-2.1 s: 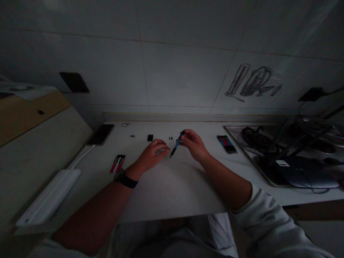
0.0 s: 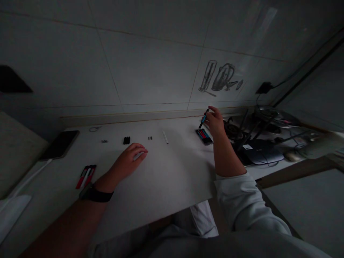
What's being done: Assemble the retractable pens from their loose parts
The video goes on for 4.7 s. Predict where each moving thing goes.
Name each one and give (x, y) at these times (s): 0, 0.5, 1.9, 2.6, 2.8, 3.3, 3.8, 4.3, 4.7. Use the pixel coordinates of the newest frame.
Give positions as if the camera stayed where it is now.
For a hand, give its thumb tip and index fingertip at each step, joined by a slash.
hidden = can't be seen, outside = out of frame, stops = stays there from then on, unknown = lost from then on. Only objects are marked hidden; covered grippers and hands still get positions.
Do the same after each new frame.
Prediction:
blue retractable pen: (204, 119) (199, 136) hidden (199, 138) stops
red pen barrel: (90, 176) (90, 176) (90, 176) (90, 176) (90, 176) (90, 176) (90, 176) (90, 176) (103, 169)
left hand: (146, 153)/(148, 153) (146, 154)/(148, 153) (146, 155)/(148, 153) (146, 155)/(148, 154) (146, 155)/(149, 153) (142, 151)/(146, 149) (93, 131)/(94, 128) (92, 169)/(94, 158) (105, 158)/(99, 158)
right hand: (206, 114)/(208, 108) (197, 132)/(194, 128) unknown

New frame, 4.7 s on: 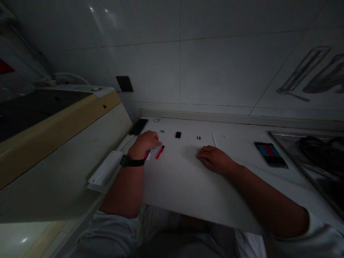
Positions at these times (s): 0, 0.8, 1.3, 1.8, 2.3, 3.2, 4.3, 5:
red pen barrel: (160, 152) (194, 149) (193, 144) (193, 146) (188, 138) (191, 148) (190, 151) (191, 151)
left hand: (161, 145)/(158, 143) (194, 153)/(195, 150) (193, 144)/(191, 143) (193, 144)/(190, 145) (190, 140)/(188, 139) (193, 150)/(193, 150) stops
right hand: (201, 159)/(197, 160) (200, 155)/(198, 153) (200, 153)/(199, 153) (200, 154)/(199, 153) (203, 154)/(199, 153) (202, 153)/(199, 152) (223, 136)/(221, 134) (229, 138)/(227, 134)

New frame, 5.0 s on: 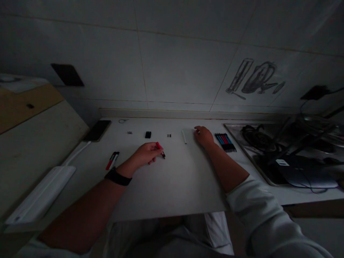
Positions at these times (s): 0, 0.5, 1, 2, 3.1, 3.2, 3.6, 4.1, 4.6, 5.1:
red pen barrel: (161, 150) (159, 144) (160, 142) (169, 148) (182, 168) stops
left hand: (164, 149)/(162, 150) (162, 146)/(161, 146) (162, 147)/(164, 142) (166, 152)/(167, 149) (132, 138)/(130, 127) (133, 139)/(130, 128) (132, 138)/(133, 135) (143, 130)/(142, 131) (136, 127)/(135, 127) (135, 127)/(134, 127)
right hand: (196, 133)/(195, 129) (199, 130)/(198, 130) (184, 134)/(184, 134) (170, 148)/(170, 146) (176, 159)/(177, 160) (176, 158)/(178, 159) (177, 150)/(176, 151) (167, 141)/(163, 137) (160, 136)/(153, 134) (159, 135)/(153, 134)

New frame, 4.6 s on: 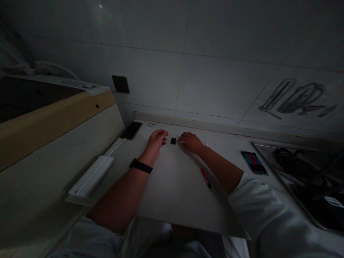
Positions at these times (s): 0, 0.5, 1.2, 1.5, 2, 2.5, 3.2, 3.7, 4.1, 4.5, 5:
black pen grip section: (175, 141) (176, 142) (196, 143) (199, 148) (194, 152) (196, 153) (194, 153) (194, 153) (194, 154) (195, 154) (191, 158)
small metal pen tip: hidden hidden hidden (185, 147) (188, 151) (189, 152) (188, 152) (188, 152) (188, 153) (188, 153) hidden
left hand: (167, 133)/(165, 133) (166, 133)/(164, 133) (177, 140)/(176, 139) (186, 148)/(184, 146) (190, 153)/(188, 151) (191, 154)/(188, 152) (189, 154)/(187, 153) (188, 154)/(187, 153) (188, 154)/(187, 153) (189, 154)/(187, 154) (190, 161)/(190, 157)
right hand: (184, 144)/(177, 141) (182, 143)/(176, 141) (196, 145)/(194, 144) (199, 149)/(195, 147) (197, 153)/(196, 150) (198, 154)/(195, 153) (196, 155)/(194, 152) (196, 157)/(196, 152) (196, 158)/(196, 154) (196, 157)/(196, 155) (193, 161)/(191, 158)

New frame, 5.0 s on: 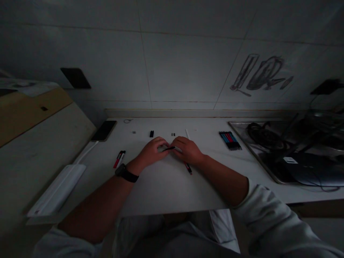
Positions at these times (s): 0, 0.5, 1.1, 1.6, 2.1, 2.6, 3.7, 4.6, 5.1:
black pen grip section: (169, 148) (165, 141) (166, 141) (166, 141) (168, 143) (170, 144) (162, 135) (164, 139) (167, 144)
white pen refill: hidden hidden hidden hidden hidden hidden (188, 136) (183, 139) (179, 142)
left hand: (169, 151)/(170, 147) (165, 143)/(165, 143) (166, 143)/(166, 143) (165, 143)/(166, 143) (167, 145)/(168, 144) (168, 146)/(169, 145) (162, 138)/(164, 138) (164, 142)/(164, 141) (167, 146)/(167, 145)
right hand: (173, 150)/(170, 148) (191, 135)/(189, 132) (179, 139)/(175, 135) (182, 137)/(180, 137) (178, 139)/(177, 139) (175, 141)/(176, 141) (194, 139)/(190, 138) (189, 143)/(187, 144) (178, 144)/(175, 144)

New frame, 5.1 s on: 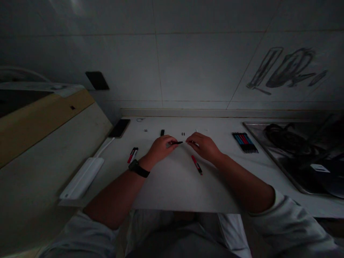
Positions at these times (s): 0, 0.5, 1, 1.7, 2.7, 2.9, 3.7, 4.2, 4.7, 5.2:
red pen barrel: (197, 165) (197, 165) (197, 165) (197, 165) (197, 134) (199, 134) (192, 141) (190, 142) (189, 144) (188, 145)
black pen grip section: (178, 143) (180, 146) (176, 140) (175, 138) (172, 134) (171, 134) (175, 140) (178, 142) stops
white pen refill: (189, 142) (187, 145) (186, 137) (186, 136) (182, 133) (182, 133) (183, 140) hidden hidden hidden
left hand: (178, 145)/(178, 144) (179, 148)/(179, 147) (176, 142)/(176, 141) (174, 141)/(174, 139) (172, 137)/(172, 135) (171, 137)/(171, 134) (174, 141)/(175, 139) (177, 143)/(178, 143) (178, 143)/(178, 146) (178, 146)/(178, 143)
right hand: (189, 143)/(185, 143) (188, 145)/(183, 144) (194, 140)/(192, 132) (192, 140)/(192, 136) (197, 132)/(196, 132) (196, 134)/(194, 133) (191, 141)/(188, 139) (189, 143)/(186, 142) (188, 145)/(184, 143) (188, 146)/(184, 144)

